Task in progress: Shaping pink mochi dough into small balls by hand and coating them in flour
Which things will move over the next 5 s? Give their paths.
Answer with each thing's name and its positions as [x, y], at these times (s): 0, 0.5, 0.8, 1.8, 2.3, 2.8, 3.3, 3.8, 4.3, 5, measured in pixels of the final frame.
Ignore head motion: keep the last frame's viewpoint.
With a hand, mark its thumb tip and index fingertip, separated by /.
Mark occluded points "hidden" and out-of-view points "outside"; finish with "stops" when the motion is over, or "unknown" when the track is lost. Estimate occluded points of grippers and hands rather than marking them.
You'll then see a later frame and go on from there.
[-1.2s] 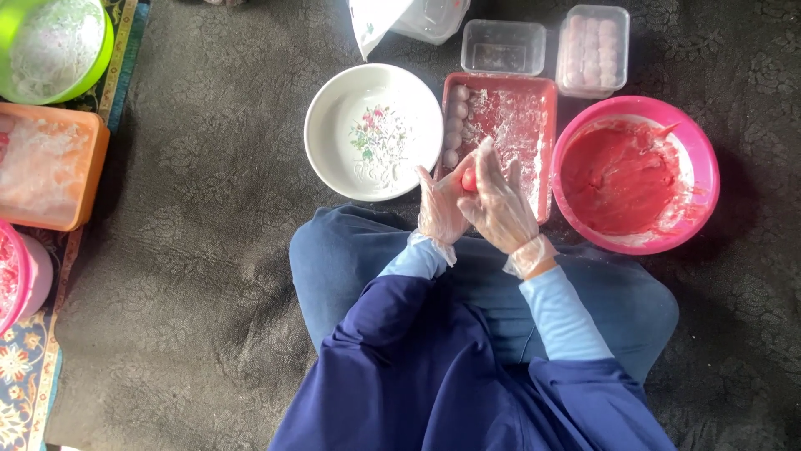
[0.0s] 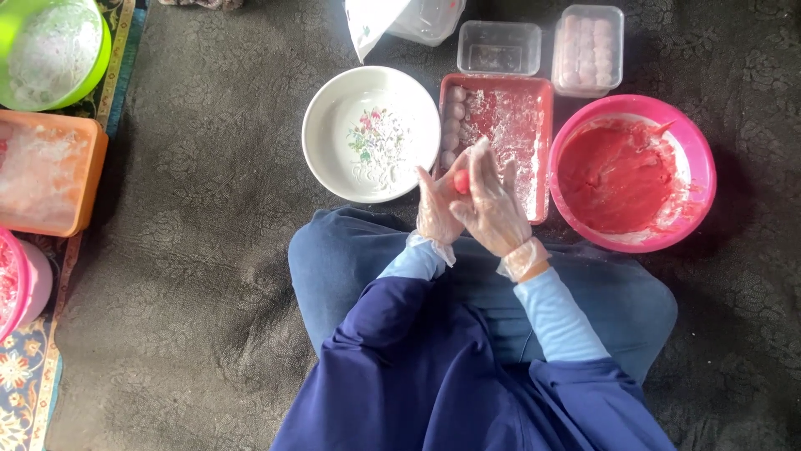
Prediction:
small pink dough ball: [463, 182] [463, 179] [463, 178] [466, 183] [467, 186] [457, 200] [466, 180] [455, 197] stops
left hand: [409, 170]/[465, 148] [449, 160]/[458, 119] [425, 161]/[456, 121] [424, 174]/[470, 150] [417, 163]/[465, 148] [415, 162]/[465, 150] [425, 161]/[466, 140] [420, 162]/[463, 149] [424, 166]/[466, 149] [416, 159]/[464, 140]
right hand: [451, 211]/[476, 150] [433, 250]/[446, 187] [452, 198]/[476, 143] [432, 252]/[446, 181] [450, 217]/[485, 159] [462, 266]/[471, 198] [451, 210]/[478, 146] [444, 258]/[465, 186] [441, 245]/[452, 180] [440, 264]/[453, 200]

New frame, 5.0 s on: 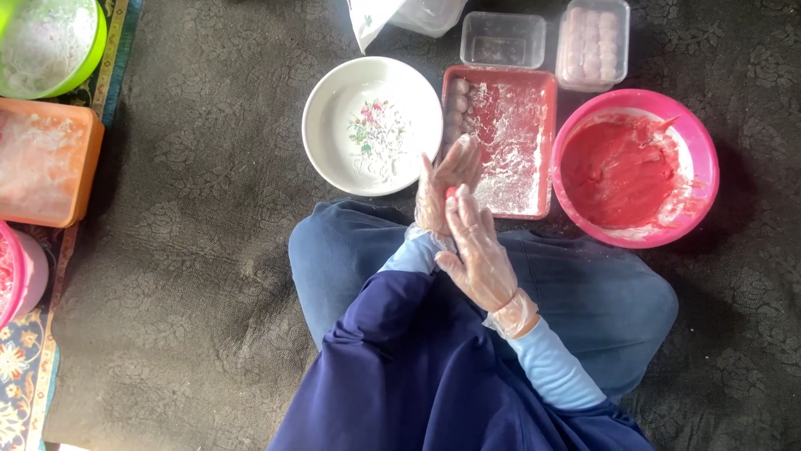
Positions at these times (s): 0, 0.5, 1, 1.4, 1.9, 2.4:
small pink dough ball: [452, 194] [464, 177] [451, 193] [453, 192] [455, 190] [452, 200]
left hand: [412, 155]/[461, 136] [415, 159]/[462, 143] [409, 158]/[460, 144] [425, 142]/[466, 122] [415, 159]/[469, 146] [411, 161]/[466, 149]
right hand: [436, 262]/[450, 197] [448, 206]/[475, 152] [463, 230]/[471, 179] [436, 212]/[444, 168] [442, 235]/[458, 183] [456, 236]/[458, 198]

